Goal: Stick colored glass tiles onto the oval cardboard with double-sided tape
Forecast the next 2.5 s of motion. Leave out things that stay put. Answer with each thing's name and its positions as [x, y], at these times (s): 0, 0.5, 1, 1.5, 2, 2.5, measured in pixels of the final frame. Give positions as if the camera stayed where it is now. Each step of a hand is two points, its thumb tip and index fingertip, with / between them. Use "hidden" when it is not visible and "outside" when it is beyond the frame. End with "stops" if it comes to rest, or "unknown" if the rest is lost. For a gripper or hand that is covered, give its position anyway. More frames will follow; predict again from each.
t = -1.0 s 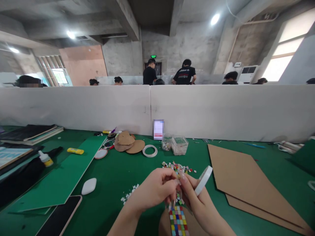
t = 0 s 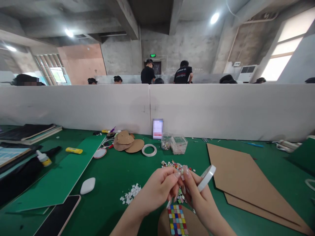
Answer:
white double-sided tape roll: [206, 179] [206, 179] [204, 178] [202, 175] [198, 179] [192, 174]
left hand: [178, 173]/[179, 187] [176, 180]/[179, 186] [176, 179]/[178, 187] [176, 172]/[179, 186] [176, 167]/[177, 180] [172, 165]/[173, 174]
right hand: [183, 171]/[184, 189] [181, 172]/[182, 189] [181, 171]/[181, 187] [184, 168]/[184, 182] [179, 169]/[172, 163] [176, 165]/[168, 164]

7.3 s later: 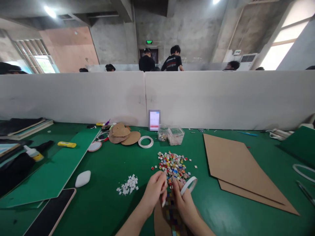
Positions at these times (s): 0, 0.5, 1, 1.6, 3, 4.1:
left hand: [167, 172]/[165, 184] [170, 179]/[169, 190] [169, 182]/[168, 191] [172, 178]/[168, 188] [171, 181]/[171, 190] [171, 191]/[173, 194]
right hand: [172, 182]/[166, 180] [173, 182]/[166, 177] [172, 184]/[164, 179] [172, 181]/[165, 180] [174, 180]/[167, 183] [174, 181]/[171, 188]

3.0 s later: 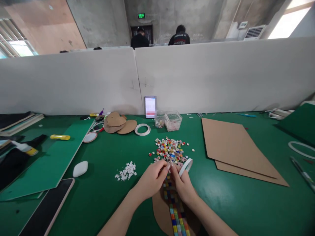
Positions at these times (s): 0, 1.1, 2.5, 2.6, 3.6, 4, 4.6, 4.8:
white double-sided tape roll: [186, 168] [187, 166] [189, 167] [189, 168] [189, 167] [190, 168] [192, 167] [192, 168]
left hand: [168, 167]/[168, 175] [168, 175]/[170, 178] [168, 177]/[171, 182] [168, 178]/[171, 182] [168, 176]/[170, 180] [166, 183]/[171, 185] [171, 170]/[174, 175] [170, 168]/[174, 173]
right hand: [171, 165]/[164, 169] [171, 166]/[168, 172] [171, 166]/[168, 174] [171, 167]/[167, 174] [171, 165]/[171, 174] [172, 165]/[170, 173] [174, 164]/[174, 174] [174, 164]/[173, 173]

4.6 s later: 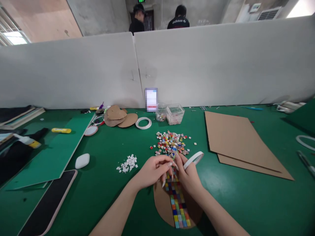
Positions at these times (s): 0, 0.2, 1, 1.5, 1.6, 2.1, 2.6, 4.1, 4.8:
small white tape backing scrap: hidden hidden hidden [170, 160] [168, 158] [161, 151] [133, 144] [130, 155] [131, 158]
left hand: [172, 163]/[175, 168] [171, 161]/[175, 166] [170, 160]/[176, 166] [172, 160]/[166, 168] [170, 158]/[165, 168] [161, 150]/[167, 160] [135, 146]/[127, 158] [129, 155]/[131, 155] [131, 158]/[133, 156]

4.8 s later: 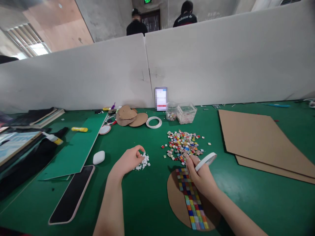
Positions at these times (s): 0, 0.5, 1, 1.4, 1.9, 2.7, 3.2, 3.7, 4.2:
white double-sided tape roll: [206, 162] [206, 162] [206, 162] [205, 162] [200, 160] [186, 178] [181, 157] [183, 160] [181, 160]
left hand: [144, 156]/[145, 154] [142, 154]/[147, 156] [146, 151]/[147, 157] [172, 155]/[169, 167] [185, 158]/[183, 169] [176, 165]/[182, 163] [172, 157]/[176, 155] [177, 164]/[181, 165] [174, 159]/[177, 154]
right hand: [187, 159]/[186, 166] [186, 159]/[186, 167] [186, 159]/[185, 166] [186, 158]/[186, 168] [187, 155]/[189, 170] [188, 184]/[190, 186] [195, 154]/[193, 162] [196, 151]/[194, 156] [191, 154]/[193, 163]

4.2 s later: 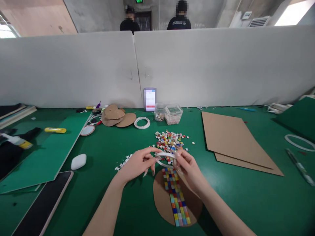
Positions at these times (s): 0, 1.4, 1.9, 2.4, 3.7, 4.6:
white double-sided tape roll: [167, 160] [165, 157] [165, 156] [162, 153] [161, 165] [161, 164]
left hand: [160, 159]/[164, 154] [156, 154]/[159, 157] [156, 152]/[158, 155] [154, 149]/[156, 152] [151, 144]/[149, 158] [157, 148]/[156, 157]
right hand: [177, 154]/[178, 162] [183, 154]/[170, 162] [178, 154]/[172, 163] [178, 161]/[168, 156] [167, 165]/[164, 174] [167, 163]/[165, 172]

